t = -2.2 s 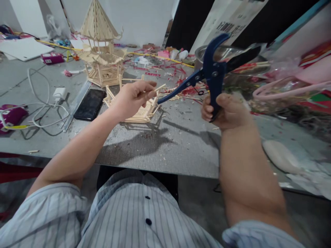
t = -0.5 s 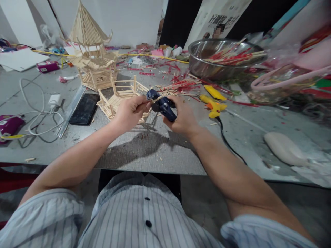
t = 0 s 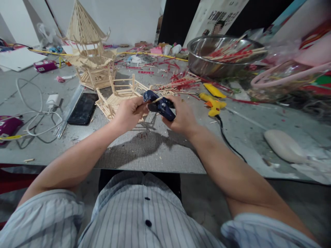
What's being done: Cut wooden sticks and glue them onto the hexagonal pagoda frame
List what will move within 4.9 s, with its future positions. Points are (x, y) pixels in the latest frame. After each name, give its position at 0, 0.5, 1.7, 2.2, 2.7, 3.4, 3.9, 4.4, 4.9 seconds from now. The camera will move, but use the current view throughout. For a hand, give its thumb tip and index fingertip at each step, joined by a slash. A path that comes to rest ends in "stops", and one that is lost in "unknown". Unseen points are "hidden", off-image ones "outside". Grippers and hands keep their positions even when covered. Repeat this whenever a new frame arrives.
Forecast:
left hand: (144, 107)/(143, 113) (144, 107)/(143, 114) (146, 104)/(141, 109) (148, 103)/(147, 110) (145, 106)/(143, 113) (146, 104)/(143, 114) (148, 103)/(143, 112) (149, 105)/(140, 114) (158, 105)/(141, 114)
right hand: (162, 117)/(160, 100) (162, 117)/(160, 102) (160, 116)/(158, 105) (159, 118)/(157, 102) (160, 117)/(158, 101) (160, 119)/(157, 105) (160, 119)/(158, 109) (160, 120)/(155, 104) (160, 120)/(156, 103)

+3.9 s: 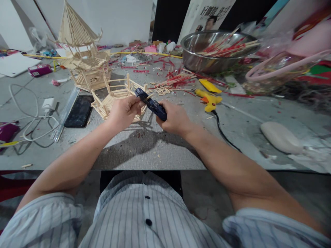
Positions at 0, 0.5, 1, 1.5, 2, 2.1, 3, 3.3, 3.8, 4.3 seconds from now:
blue pipe cutter: (153, 105) (154, 105) (153, 105) (153, 106) (153, 106) (153, 106) (169, 90) (167, 103) stops
thin wooden stick: (145, 99) (146, 100) (147, 101) (147, 102) (146, 100) (146, 100) (147, 101) (152, 110) (152, 115) (154, 115)
left hand: (143, 103)/(139, 112) (143, 105)/(135, 114) (151, 104)/(136, 114) (149, 104)/(142, 116) (150, 104)/(139, 112) (150, 103)/(139, 111) (144, 106)/(141, 113) (147, 111)/(143, 119) (149, 116)/(144, 119) (152, 116)/(148, 121)
right hand: (156, 118)/(154, 108) (157, 118)/(150, 103) (156, 118)/(151, 103) (156, 119)/(150, 103) (156, 120)/(152, 108) (156, 119)/(152, 107) (166, 103)/(178, 88) (162, 107)/(174, 99) (151, 112)/(158, 123) (156, 109)/(158, 122)

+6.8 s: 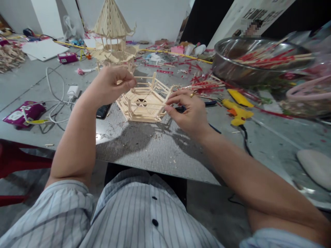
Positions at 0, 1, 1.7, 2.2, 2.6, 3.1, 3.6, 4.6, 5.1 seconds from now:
thin wooden stick: (151, 104) (149, 105) (148, 105) (149, 105) (149, 103) (159, 104) stops
left hand: (134, 85)/(134, 89) (135, 96)/(140, 96) (136, 97)/(138, 98) (136, 99)/(140, 98) (139, 103)/(139, 101) (152, 105)/(153, 108) (150, 104)/(153, 106) (146, 104)/(151, 109) (146, 105)/(150, 110)
right hand: (165, 106)/(165, 107) (161, 108)/(162, 107) (160, 107)/(161, 107) (161, 107)/(161, 107) (160, 107)/(161, 108) (160, 106)/(161, 106) (159, 109)/(159, 104) stops

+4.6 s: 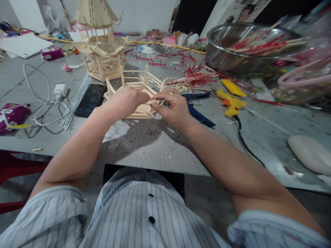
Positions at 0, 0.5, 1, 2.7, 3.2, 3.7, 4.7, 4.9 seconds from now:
thin wooden stick: (151, 102) (150, 101) (151, 102) (136, 101) stops

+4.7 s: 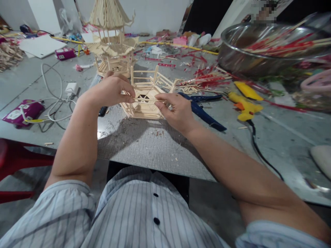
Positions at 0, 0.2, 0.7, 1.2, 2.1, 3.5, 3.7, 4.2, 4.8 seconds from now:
thin wooden stick: (145, 100) (145, 99) (146, 100) (147, 101) (146, 101) (152, 102) (152, 101) (147, 100) (148, 100)
left hand: (135, 100)/(133, 101) (133, 103)/(134, 99) (134, 103)/(133, 102) (135, 103)/(132, 103) (137, 102)/(134, 102) (144, 100)/(143, 105) (144, 100)/(143, 104) (140, 104)/(142, 102) (135, 103)/(136, 101)
right hand: (156, 103)/(154, 103) (156, 102)/(153, 105) (160, 102)/(157, 104) (158, 103)/(157, 105) (160, 102)/(157, 106) (158, 106)/(158, 103) (160, 106)/(159, 105) stops

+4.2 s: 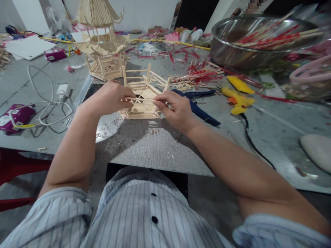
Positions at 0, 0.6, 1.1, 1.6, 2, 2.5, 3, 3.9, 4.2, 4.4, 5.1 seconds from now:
thin wooden stick: (141, 99) (141, 100) (142, 103) (133, 154) (139, 122) (133, 100) (133, 100) (133, 99) (133, 98) (137, 98) (141, 98)
right hand: (154, 103)/(153, 104) (155, 103)/(154, 104) (154, 103)/(153, 107) (132, 156)/(138, 150) (140, 125)/(135, 121) (135, 99)/(136, 101) (135, 99)/(136, 101) (133, 99)/(133, 100) (133, 99)/(134, 99) (141, 97)/(141, 95) (152, 102)/(149, 92)

